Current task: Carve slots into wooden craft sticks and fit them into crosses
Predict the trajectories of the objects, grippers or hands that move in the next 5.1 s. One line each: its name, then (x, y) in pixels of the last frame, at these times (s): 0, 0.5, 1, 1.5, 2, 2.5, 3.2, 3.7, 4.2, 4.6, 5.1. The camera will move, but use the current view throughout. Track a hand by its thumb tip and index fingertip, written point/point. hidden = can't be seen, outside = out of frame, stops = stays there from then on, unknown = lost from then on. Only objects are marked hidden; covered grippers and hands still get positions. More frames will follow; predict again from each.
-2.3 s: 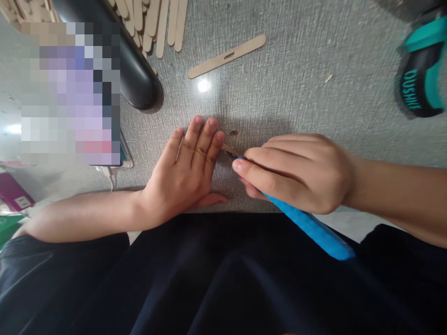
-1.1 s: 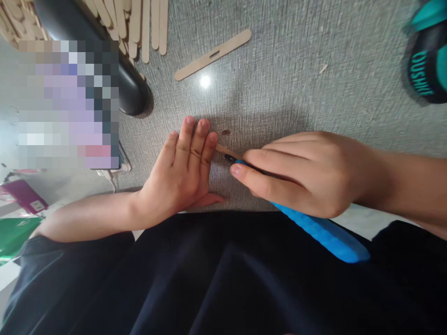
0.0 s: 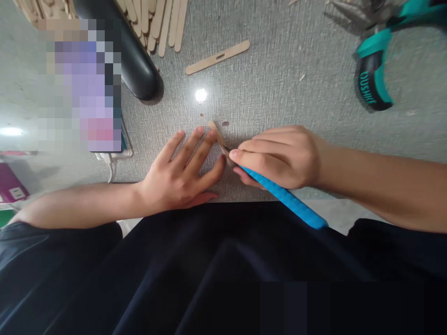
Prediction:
blue utility knife: (275, 189) (281, 189) (278, 188) (270, 197) (272, 197) (272, 196) (272, 197) (284, 193) (287, 184) (291, 184) (286, 187)
wooden craft stick: (221, 141) (221, 148) (222, 151) (225, 152) (224, 152) (224, 152) (225, 153) (226, 155) (227, 144) (224, 149) (220, 160)
left hand: (216, 193)/(224, 157) (217, 197)/(225, 167) (215, 190)/(227, 163) (216, 195)/(231, 157) (218, 194)/(238, 156) (217, 194)/(240, 157) (217, 195)/(240, 157) (218, 195)/(242, 157) (221, 199)/(229, 157) (219, 181)/(213, 157) (222, 179)/(237, 135)
right hand: (234, 166)/(229, 165) (235, 165)/(233, 167) (234, 167)/(229, 166) (233, 171)/(229, 171) (234, 169)/(233, 173) (233, 166)/(234, 174) (233, 167)/(235, 174) (238, 170)/(235, 166) (240, 162)/(235, 158) (239, 167)/(234, 166) (237, 173)/(230, 171)

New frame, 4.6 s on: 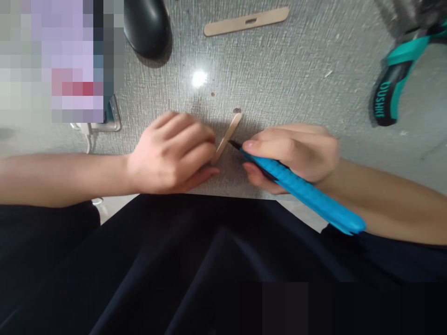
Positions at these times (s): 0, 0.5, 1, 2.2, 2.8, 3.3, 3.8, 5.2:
blue utility knife: (296, 185) (290, 188) (284, 189) (284, 195) (285, 197) (287, 197) (293, 192) (282, 203)
wooden craft stick: (227, 139) (221, 150) stops
left hand: (216, 173)/(213, 145) (219, 170)/(244, 125) (218, 172)/(248, 124) (223, 174)/(250, 127) (225, 174)/(251, 127) (226, 175)/(251, 128) (223, 172)/(252, 126) (223, 178)/(245, 130)
right hand: (241, 160)/(238, 158) (238, 166)/(233, 163) (239, 164)/(231, 168) (241, 168)/(229, 174) (233, 171)/(228, 175) (233, 166)/(231, 176) (237, 166)/(225, 173) (229, 172)/(228, 186)

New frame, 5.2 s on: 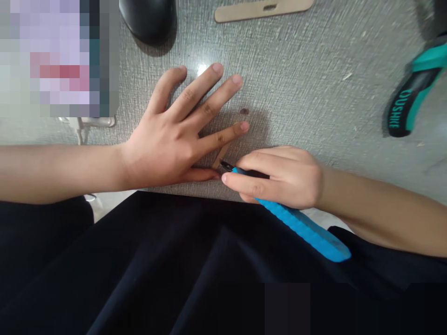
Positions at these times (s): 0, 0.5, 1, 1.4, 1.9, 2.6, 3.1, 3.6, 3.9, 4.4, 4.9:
blue utility knife: (284, 212) (287, 212) (287, 213) (289, 214) (284, 211) (288, 211) (286, 211) (287, 207) (288, 210) (299, 212) (275, 206)
left hand: (224, 181)/(250, 132) (225, 184)/(245, 136) (226, 183)/(243, 136) (223, 185)/(249, 130) (226, 185)/(244, 136) (222, 183)/(241, 136) (219, 180)/(233, 138) (202, 150)/(207, 151) (207, 147)/(206, 153) (208, 143)/(206, 143) (208, 135)/(205, 138)
right hand: (230, 176)/(228, 189) (235, 177)/(222, 183) (235, 180)/(221, 181) (235, 180)/(229, 185) (227, 178)/(243, 191) (227, 178)/(249, 190) (225, 177)/(242, 189) (234, 178)/(228, 180) (235, 183)/(227, 182) (247, 216)/(232, 178) (229, 185)/(219, 172)

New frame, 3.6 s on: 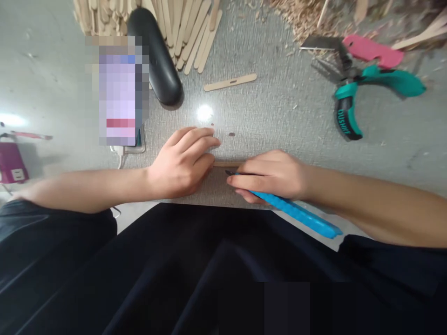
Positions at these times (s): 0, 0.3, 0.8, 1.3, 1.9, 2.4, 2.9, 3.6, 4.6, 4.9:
blue utility knife: (283, 204) (281, 203) (286, 201) (271, 203) (265, 198) (266, 199) (267, 203) (271, 203) (269, 205) (268, 205)
left hand: (207, 165)/(211, 166) (210, 162)/(210, 166) (211, 159)/(210, 161) (210, 153)/(209, 157) (210, 153)/(210, 157) (210, 153)/(207, 159) (211, 154)/(201, 163) (207, 154)/(201, 163) (205, 155)/(204, 161) (205, 155)/(204, 160)
right hand: (235, 185)/(231, 187) (236, 187)/(228, 185) (247, 210)/(231, 181) (231, 189)/(222, 179) (227, 182)/(218, 177) (225, 176)/(221, 179) (226, 183)/(216, 180) (229, 179)/(220, 180) (231, 182)/(218, 182) (229, 181)/(215, 180)

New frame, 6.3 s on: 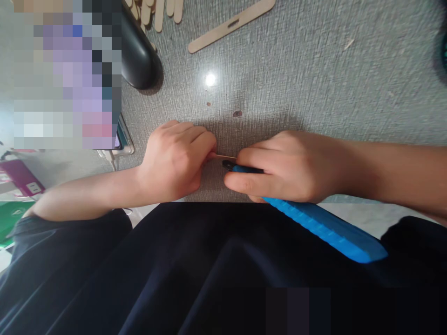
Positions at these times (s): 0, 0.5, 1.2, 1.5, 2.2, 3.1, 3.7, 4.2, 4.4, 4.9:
blue utility knife: (302, 212) (303, 210) (303, 212) (294, 208) (296, 208) (301, 210) (284, 209) (283, 207) (286, 207) (293, 212)
right hand: (242, 175)/(233, 181) (240, 178)/(236, 182) (248, 177)/(229, 184) (245, 172)/(226, 178) (243, 175)/(226, 178) (242, 175)/(230, 176) (238, 175)/(220, 179) (238, 172)/(217, 177) (236, 173)/(219, 176) (238, 174)/(231, 179)

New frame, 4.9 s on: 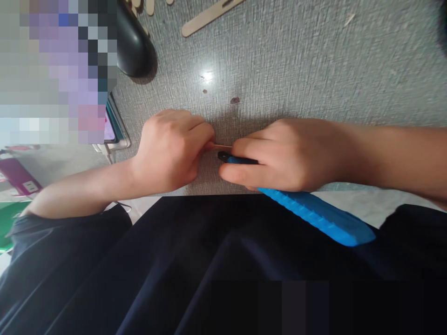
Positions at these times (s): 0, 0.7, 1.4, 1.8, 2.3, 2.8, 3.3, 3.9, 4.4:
blue utility knife: (295, 200) (301, 200) (301, 195) (347, 149) (306, 171) (324, 165) (319, 189) (280, 192) (282, 192)
wooden craft stick: (222, 147) (223, 147) (223, 147) (225, 121) (209, 119) (204, 128) (222, 140) stops
left hand: (202, 137)/(198, 148) (202, 138)/(200, 150) (202, 142)/(199, 148) (201, 128)/(196, 141) (219, 143)/(208, 150) (209, 144)/(205, 124) (210, 138)/(203, 140) (207, 133)/(204, 139) (207, 135)/(206, 141)
right hand: (237, 164)/(231, 171) (243, 164)/(238, 172) (246, 166)/(229, 170) (255, 136)/(251, 116) (227, 147)/(215, 147) (224, 150)/(216, 142) (242, 181)/(229, 151) (230, 168)/(217, 168) (230, 168)/(218, 167)

